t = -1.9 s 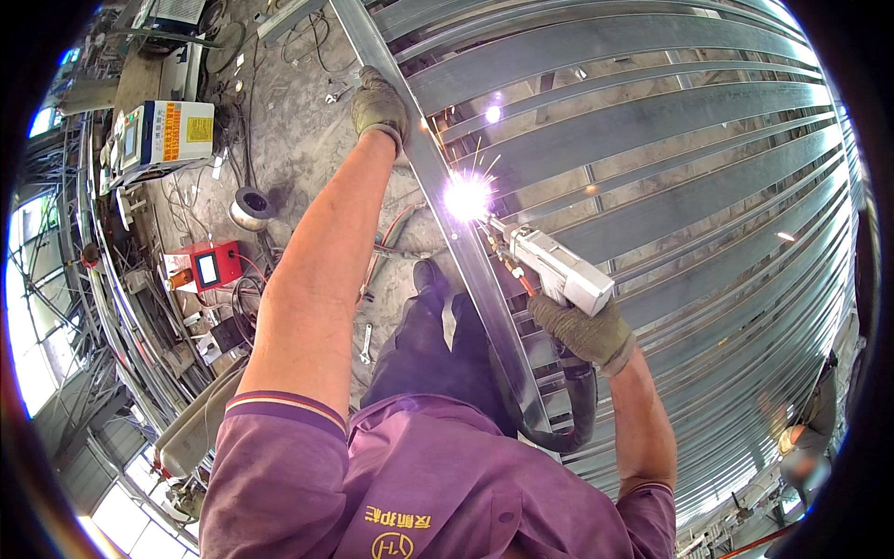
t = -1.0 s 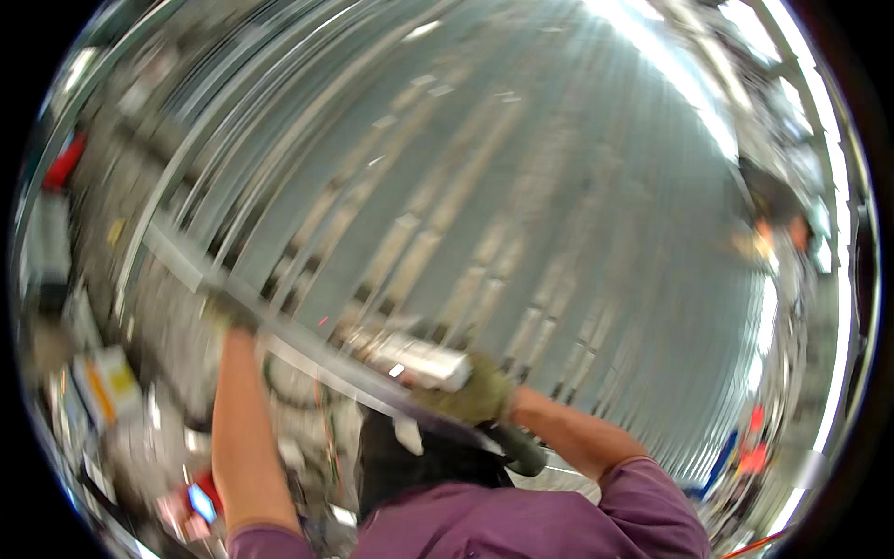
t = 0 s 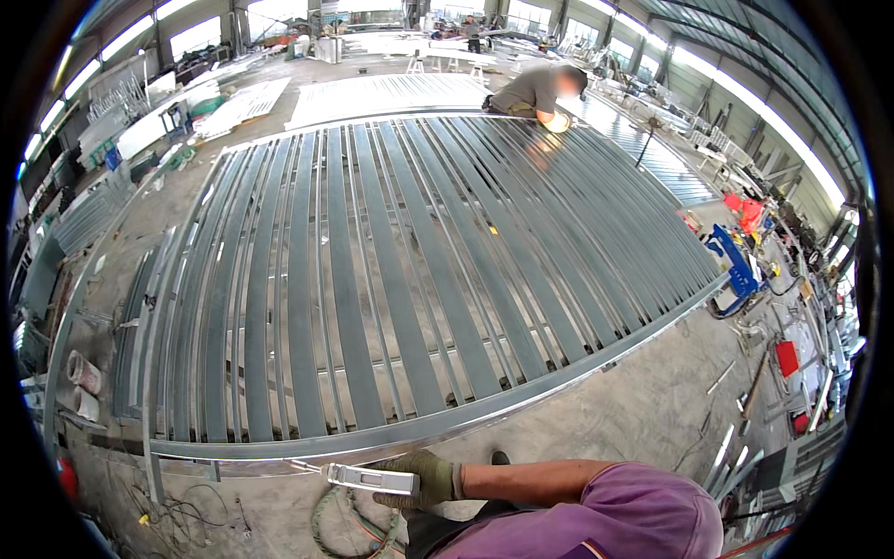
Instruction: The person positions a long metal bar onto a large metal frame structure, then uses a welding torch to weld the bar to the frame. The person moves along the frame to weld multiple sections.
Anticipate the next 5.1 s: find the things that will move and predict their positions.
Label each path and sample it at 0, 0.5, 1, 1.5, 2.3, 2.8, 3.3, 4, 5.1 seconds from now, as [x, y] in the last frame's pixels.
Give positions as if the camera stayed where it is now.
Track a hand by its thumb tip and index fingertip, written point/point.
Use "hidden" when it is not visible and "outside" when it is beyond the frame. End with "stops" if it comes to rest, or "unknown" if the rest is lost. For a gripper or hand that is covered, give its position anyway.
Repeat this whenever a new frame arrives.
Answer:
silver handheld welding torch with hose: [369, 479] [463, 409] [530, 292] [452, 231] [310, 378] [303, 395] [306, 400] stops
left hand: [251, 499]/[263, 496] [319, 517]/[333, 518] [293, 481]/[312, 481] [294, 452]/[307, 445] [296, 469]/[320, 471] [303, 469]/[315, 473] [299, 467]/[318, 465] [304, 467]/[314, 471] [313, 467]/[310, 477]
right hand: [383, 500]/[378, 485] [476, 435]/[460, 412] [521, 324]/[510, 306] [453, 259]/[449, 268] [326, 394]/[331, 395] [320, 411]/[323, 412] [320, 417]/[320, 418] [323, 419]/[319, 419] [327, 419]/[328, 420]

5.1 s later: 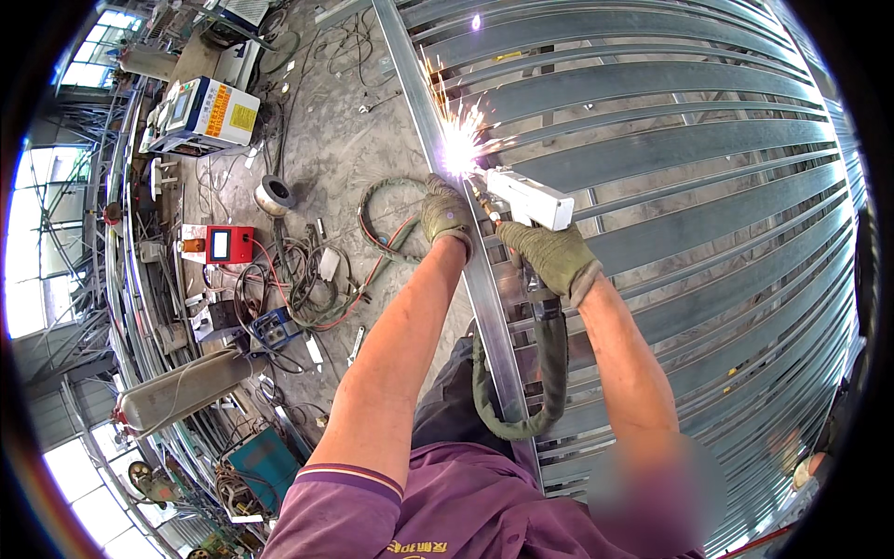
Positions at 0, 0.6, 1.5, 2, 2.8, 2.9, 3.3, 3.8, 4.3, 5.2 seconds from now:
silver handheld welding torch with hose: [525, 197] [540, 226] [536, 216] [528, 210] [514, 201] [514, 201] [515, 202] [517, 204] [520, 208] [522, 215]
left hand: [444, 191]/[432, 187] [405, 171]/[422, 174] [390, 186]/[428, 179] [399, 168]/[412, 190] [412, 169]/[417, 188] [428, 173]/[412, 178] [414, 169]/[419, 182] [424, 170]/[414, 177] [434, 166]/[419, 174] [432, 170]/[414, 174]
right hand: [503, 228]/[505, 223] [541, 247]/[528, 226] [505, 228]/[500, 207] [504, 245]/[505, 241] [493, 234]/[495, 239] [493, 234]/[494, 236] [493, 236]/[496, 238] [494, 239]/[497, 237] [497, 243]/[502, 243] [500, 252]/[503, 243]

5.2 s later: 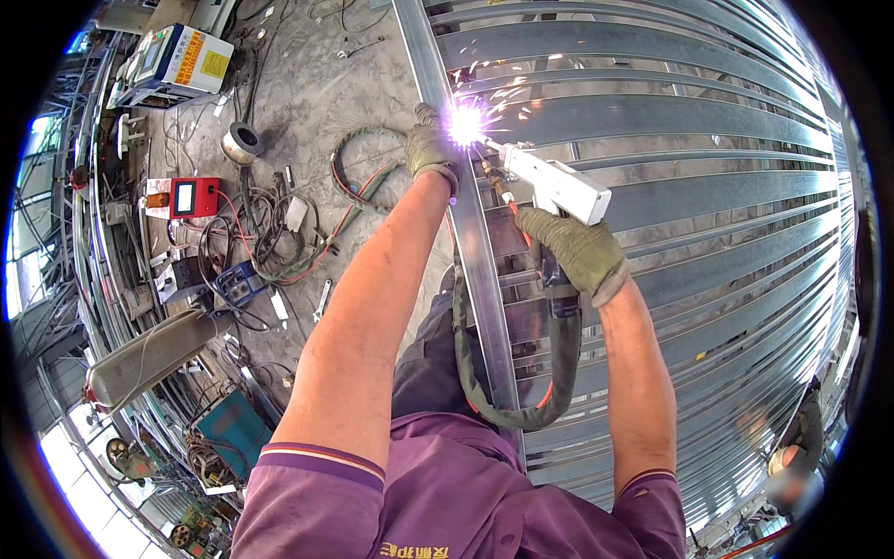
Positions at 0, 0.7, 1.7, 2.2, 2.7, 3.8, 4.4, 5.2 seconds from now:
silver handheld welding torch with hose: [553, 183] [556, 188] [558, 200] [562, 206] [581, 239] [561, 231] [561, 234] [564, 238]
left hand: [444, 118]/[421, 120] [453, 116]/[425, 116] [424, 102]/[433, 125] [427, 96]/[434, 126] [426, 97]/[424, 126] [434, 115]/[405, 108] [436, 106]/[415, 122] [436, 121]/[404, 102]
right hand: [525, 219]/[525, 209] [529, 222]/[529, 213] [532, 233]/[529, 223] [533, 238]/[533, 232] [550, 274]/[551, 274] [534, 264]/[536, 244] [536, 266]/[536, 250] [539, 271]/[539, 250]

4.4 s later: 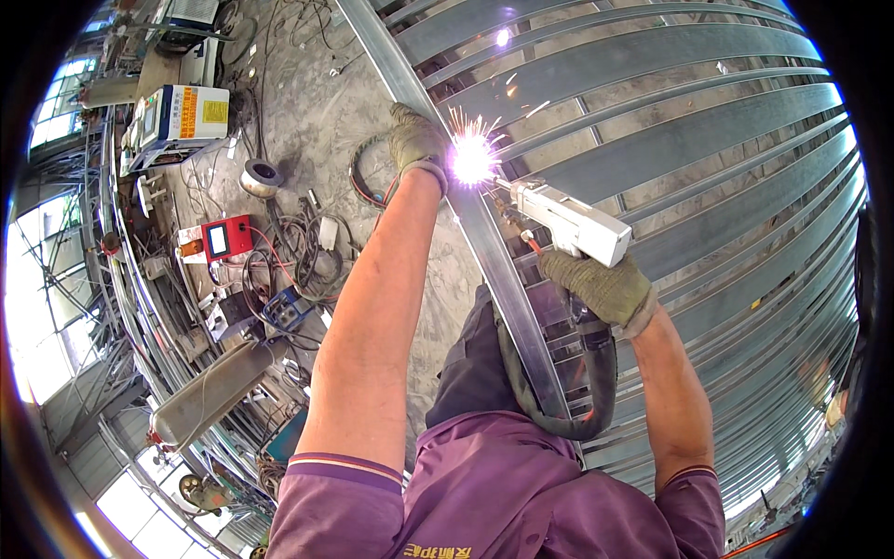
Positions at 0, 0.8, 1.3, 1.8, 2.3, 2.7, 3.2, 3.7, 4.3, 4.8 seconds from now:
silver handheld welding torch with hose: [568, 222] [573, 226] [620, 239] [608, 279] [587, 274] [585, 275] [583, 277] [584, 280] [587, 287] [586, 292]
left hand: [420, 110]/[407, 129] [426, 123]/[390, 112] [395, 103]/[413, 126] [389, 105]/[405, 121] [387, 105]/[402, 126] [387, 105]/[413, 122] [384, 108]/[412, 117] stops
right hand: [545, 264]/[545, 244] [549, 268]/[550, 243] [594, 279]/[593, 259] [586, 322]/[584, 300] [567, 315]/[566, 303] [562, 315]/[564, 291] [559, 319]/[565, 278] [560, 323]/[565, 283] [563, 327]/[568, 289] [562, 334]/[566, 293]

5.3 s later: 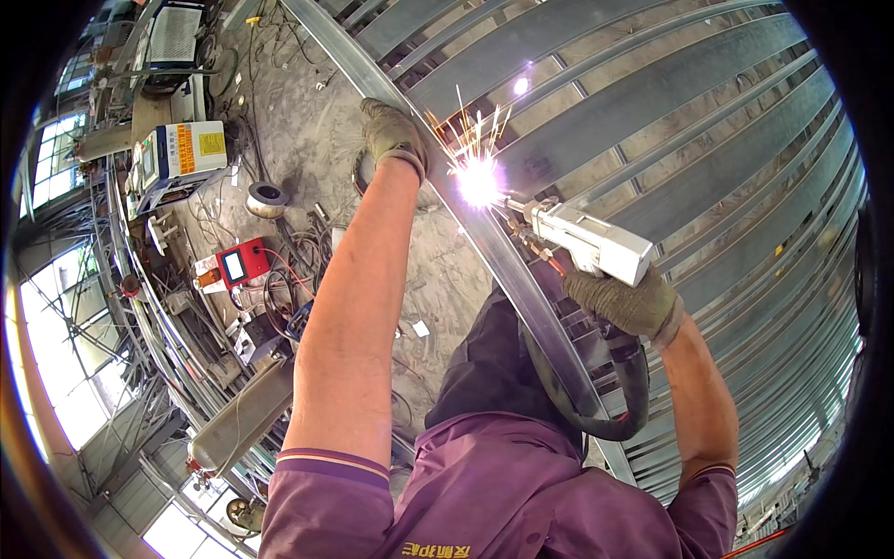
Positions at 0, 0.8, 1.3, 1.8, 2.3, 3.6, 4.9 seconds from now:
silver handheld welding torch with hose: [587, 240] [591, 250] [592, 255] [594, 261] [598, 266] [603, 280] [613, 304]
right hand: [568, 290]/[568, 243] [572, 298]/[573, 255] [573, 303]/[574, 258] [573, 307]/[575, 262] [575, 313]/[576, 268] [580, 325]/[585, 282] [594, 347]/[596, 308]

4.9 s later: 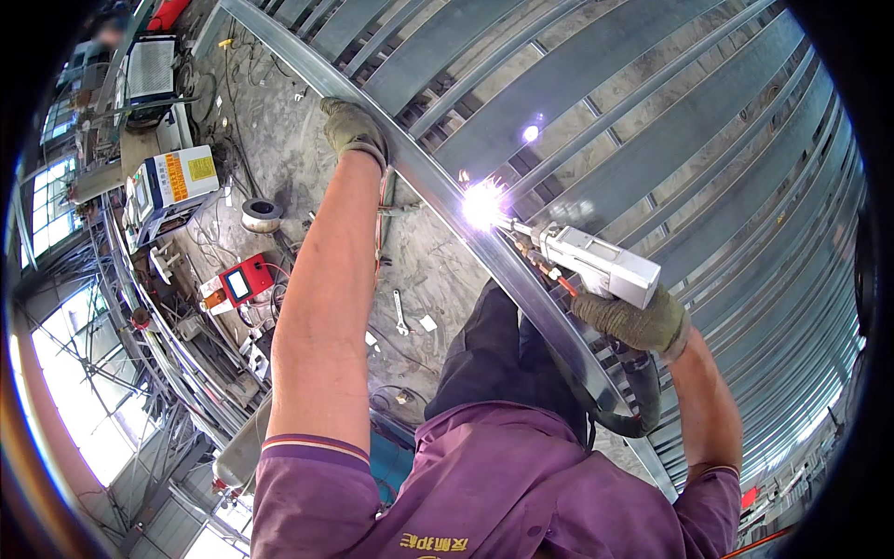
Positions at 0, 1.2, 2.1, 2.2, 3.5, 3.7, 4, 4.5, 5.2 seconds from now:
silver handheld welding torch with hose: [596, 263] [597, 266] [600, 269] [602, 271] [632, 290] [622, 278] [612, 279] stops
left hand: [326, 94]/[349, 95] [327, 99]/[347, 98] [323, 95]/[347, 92] [321, 95]/[347, 94] [418, 172]/[396, 171] [403, 165]/[401, 171] [389, 168]/[396, 176] [407, 172]/[376, 174] [415, 170]/[383, 169]
right hand: [580, 310]/[580, 270] [582, 312]/[582, 274] [584, 316]/[585, 279] [585, 318]/[587, 283] [613, 331]/[611, 309] [604, 324]/[601, 305] [596, 326]/[591, 300] stops

